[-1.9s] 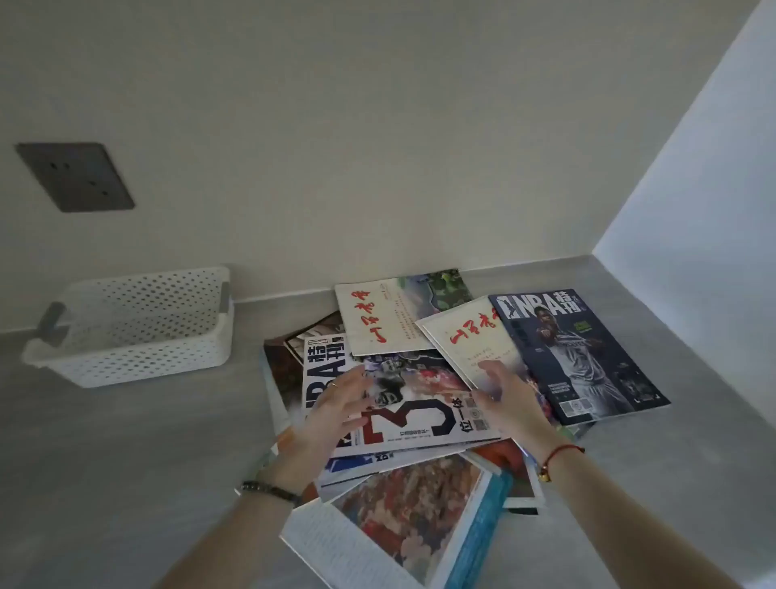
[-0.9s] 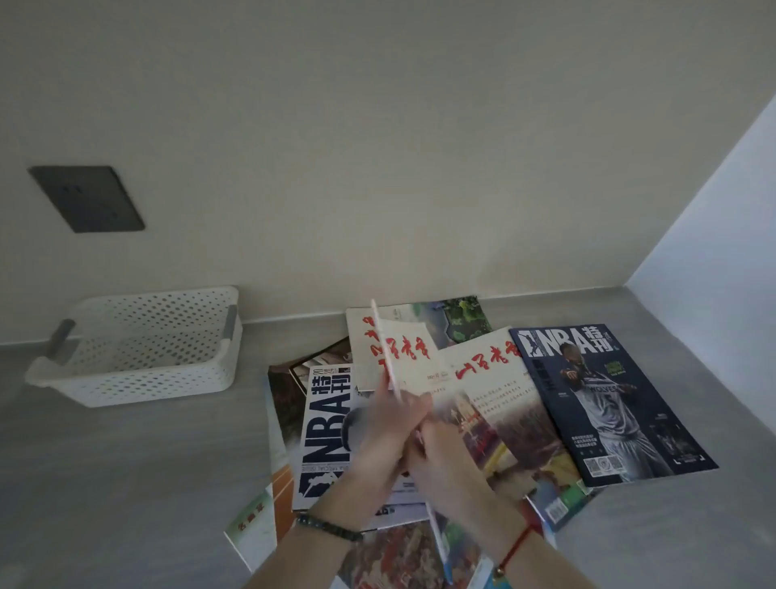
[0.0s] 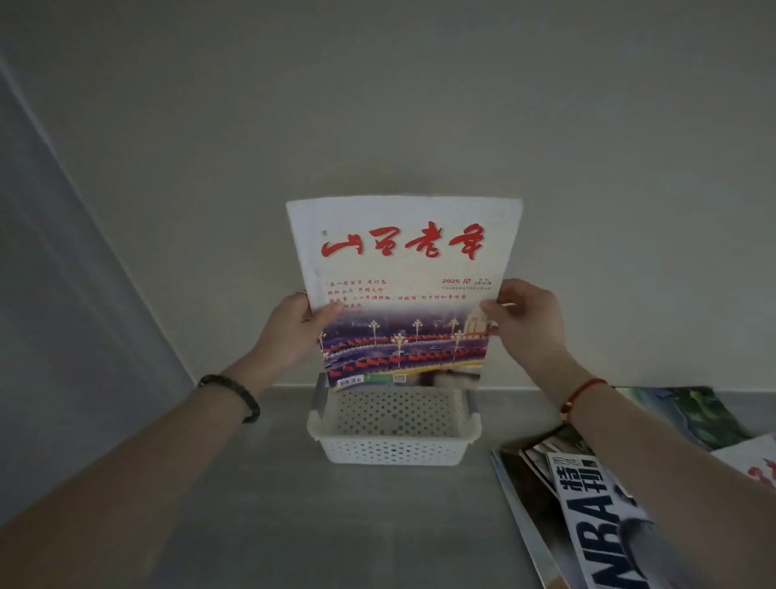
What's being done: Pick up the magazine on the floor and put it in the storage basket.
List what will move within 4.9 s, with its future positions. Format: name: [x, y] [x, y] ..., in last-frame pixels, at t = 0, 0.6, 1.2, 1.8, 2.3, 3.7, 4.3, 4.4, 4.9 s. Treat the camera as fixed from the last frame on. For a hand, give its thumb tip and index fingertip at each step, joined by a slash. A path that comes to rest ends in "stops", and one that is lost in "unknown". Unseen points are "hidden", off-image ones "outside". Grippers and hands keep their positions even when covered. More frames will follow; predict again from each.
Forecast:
white magazine with red title and purple night scene: [404, 295] [394, 326] [388, 328] [388, 328] [388, 328] [388, 328] hidden hidden hidden
white magazine with red title and autumn forest: [754, 465] [754, 465] [754, 465] [754, 465] outside [483, 315] [398, 336] [395, 337] [400, 330]
left hand: [342, 301]/[344, 294] [341, 326]/[334, 325] [332, 338]/[316, 338] [584, 433]/[571, 426] outside [417, 332]/[413, 316] [339, 338]/[334, 336] [338, 337]/[330, 334] [344, 323]/[343, 318]
right hand: [484, 304]/[480, 298] [451, 333]/[454, 327] [511, 361]/[512, 350] outside outside [577, 333]/[586, 337] [454, 342]/[457, 340] [453, 339]/[456, 336] [456, 318]/[458, 316]

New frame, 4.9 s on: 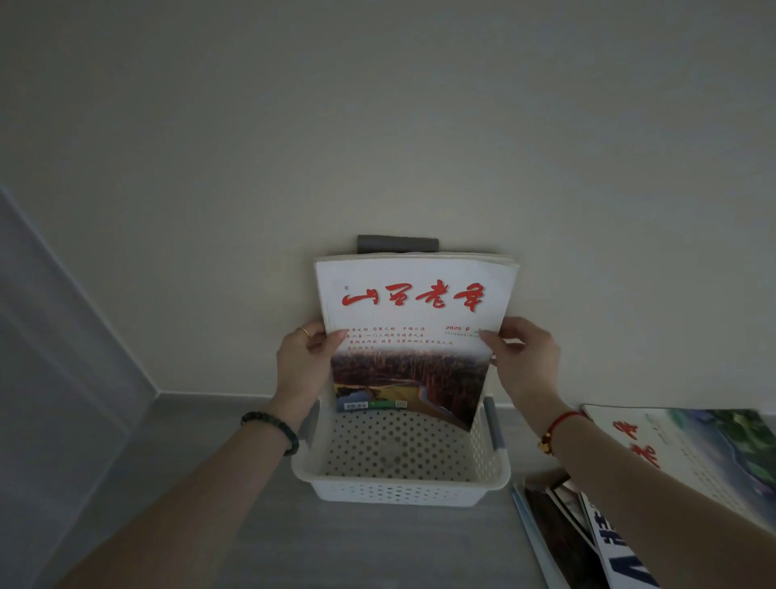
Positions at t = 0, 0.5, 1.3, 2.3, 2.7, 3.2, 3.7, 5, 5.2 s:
navy NBA magazine with Wolves player: outside outside outside outside outside [561, 332] [398, 316] [400, 342] [400, 342]
left hand: [342, 332]/[340, 325] [333, 341]/[314, 341] outside outside outside [519, 353]/[503, 316] [334, 326]/[329, 320] [424, 397]/[423, 393] [545, 458]/[542, 452]
right hand: [483, 331]/[485, 328] [512, 346]/[513, 331] outside outside outside [719, 380]/[758, 372] [485, 319]/[479, 307] [739, 488]/[739, 430] outside

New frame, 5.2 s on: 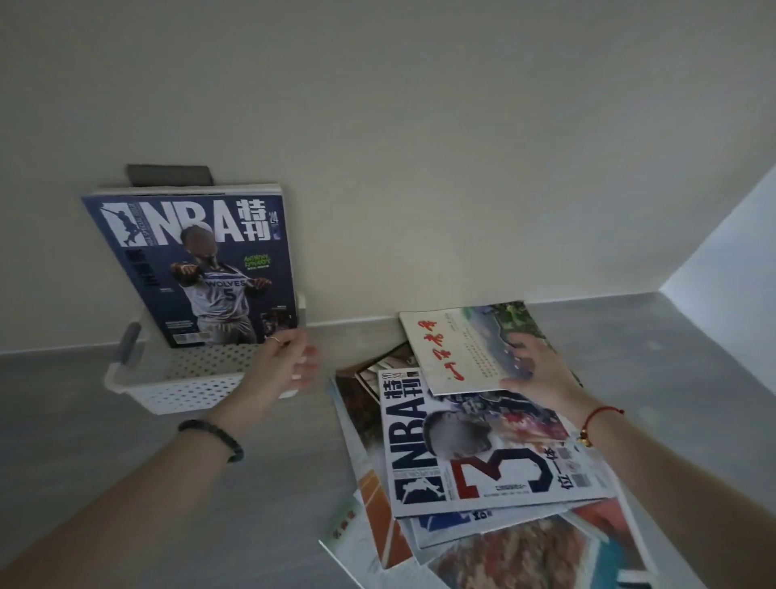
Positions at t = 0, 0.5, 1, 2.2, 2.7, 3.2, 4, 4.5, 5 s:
white magazine with red title and green landscape: [475, 347] [475, 347] [499, 380] [192, 209] [223, 276] [221, 272] [212, 272] stops
white NBA magazine with large number 3: [485, 443] [485, 443] [485, 443] [485, 443] [485, 443] [485, 443] [485, 443] [475, 434] [500, 408]
left hand: [307, 332]/[312, 332] [430, 398]/[427, 391] [502, 387]/[464, 370] [69, 220]/[69, 211] [148, 276]/[141, 277] [147, 272]/[142, 267] [245, 324]/[256, 334] [378, 421]/[387, 440] [417, 439]/[438, 466]
right hand: [497, 389]/[506, 339] [513, 392]/[511, 358] [479, 399]/[476, 406] [269, 210]/[266, 209] [282, 264]/[286, 265] [280, 252]/[286, 249] [451, 356]/[450, 324] [501, 512]/[481, 433] [489, 425]/[489, 432]

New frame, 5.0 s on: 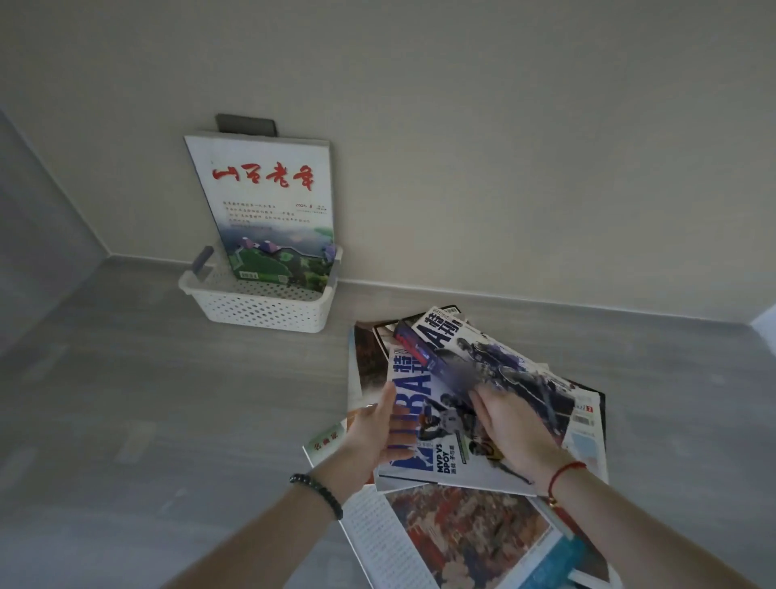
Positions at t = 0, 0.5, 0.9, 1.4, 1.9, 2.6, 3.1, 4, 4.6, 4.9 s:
white NBA magazine with large number 3: [491, 383] [397, 420] [317, 252] [281, 206] [298, 232] [280, 224] [281, 223] [265, 216] stops
white NBA magazine with blue title and several players: [446, 431] [446, 431] [446, 431] [446, 431] [446, 431] [446, 431] [446, 431] [446, 431] [446, 431] [473, 412]
left hand: [396, 381]/[412, 411] [343, 399]/[350, 385] [224, 224]/[228, 215] [186, 176]/[193, 177] [213, 199]/[207, 194] [215, 188]/[198, 167] [211, 131]/[216, 143] [283, 262]/[289, 264] [391, 389]/[388, 391] [386, 410]/[383, 414]
right hand: [471, 390]/[472, 400] [408, 390]/[442, 337] [354, 239]/[345, 230] [314, 188]/[309, 198] [322, 217]/[341, 208] [329, 226]/[357, 200] [317, 131]/[329, 158] [412, 342]/[438, 297] [491, 491]/[475, 418] [475, 489]/[467, 421]

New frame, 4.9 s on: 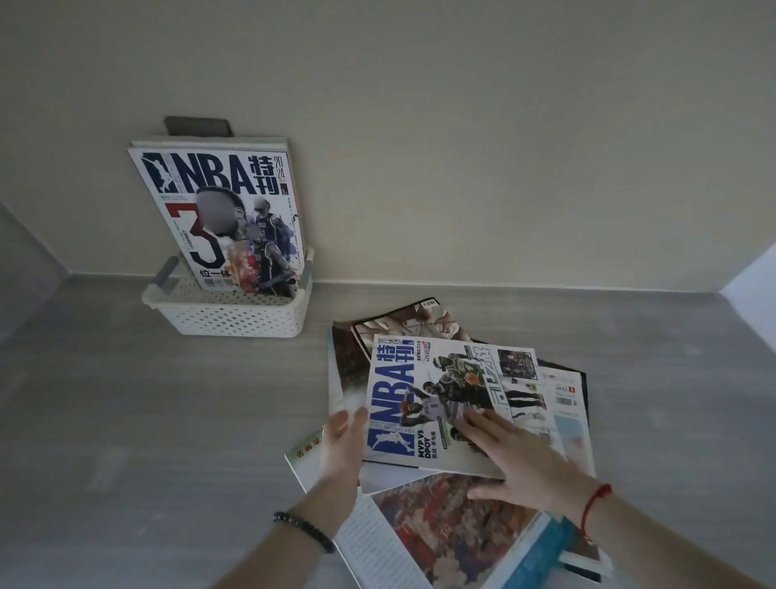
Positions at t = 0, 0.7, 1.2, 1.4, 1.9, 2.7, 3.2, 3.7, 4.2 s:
white NBA magazine with blue title and several players: [455, 404] [397, 421] [264, 206] [243, 170] [270, 242] [255, 225] [246, 226] [236, 223] [228, 219]
left hand: [366, 410]/[365, 414] [334, 408]/[335, 395] [126, 185]/[143, 187] [119, 153]/[120, 144] [182, 226]/[167, 219] [168, 181]/[169, 177] [160, 137]/[173, 156] [124, 138]/[157, 156] [173, 254]/[188, 260]
right hand: [461, 482]/[451, 414] [399, 394]/[435, 353] [289, 187]/[281, 177] [267, 161]/[254, 151] [286, 221]/[283, 220] [259, 194]/[272, 177] [263, 131]/[288, 158] [283, 135]/[298, 159] [400, 297]/[422, 284]

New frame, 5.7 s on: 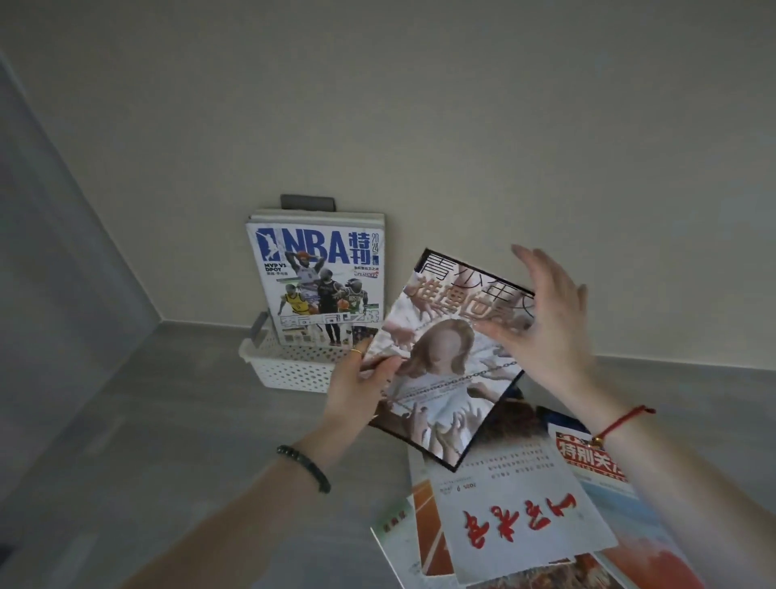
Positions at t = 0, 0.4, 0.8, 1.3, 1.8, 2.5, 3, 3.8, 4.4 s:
black-bordered magazine with girl and reaching hands: [446, 358] [352, 279] [321, 281] [323, 301] [306, 290] stops
white magazine with red title and autumn forest: [509, 486] [509, 486] [509, 486] [509, 486] [509, 486] [473, 468] [497, 420] [407, 298] [360, 303]
left hand: [395, 354]/[387, 338] [281, 279]/[289, 285] [264, 277]/[265, 277] [278, 292]/[269, 295] [320, 313]/[310, 313] [443, 448]/[422, 435] [490, 417]/[471, 360] [312, 294]/[315, 289] [260, 283]/[261, 281]
right hand: [475, 320]/[511, 251] [384, 290]/[375, 284] [349, 281]/[343, 278] [356, 295]/[368, 295] [434, 307]/[435, 303] [544, 513]/[567, 496] [595, 393]/[590, 387] [432, 312]/[440, 292] [366, 289]/[364, 285]

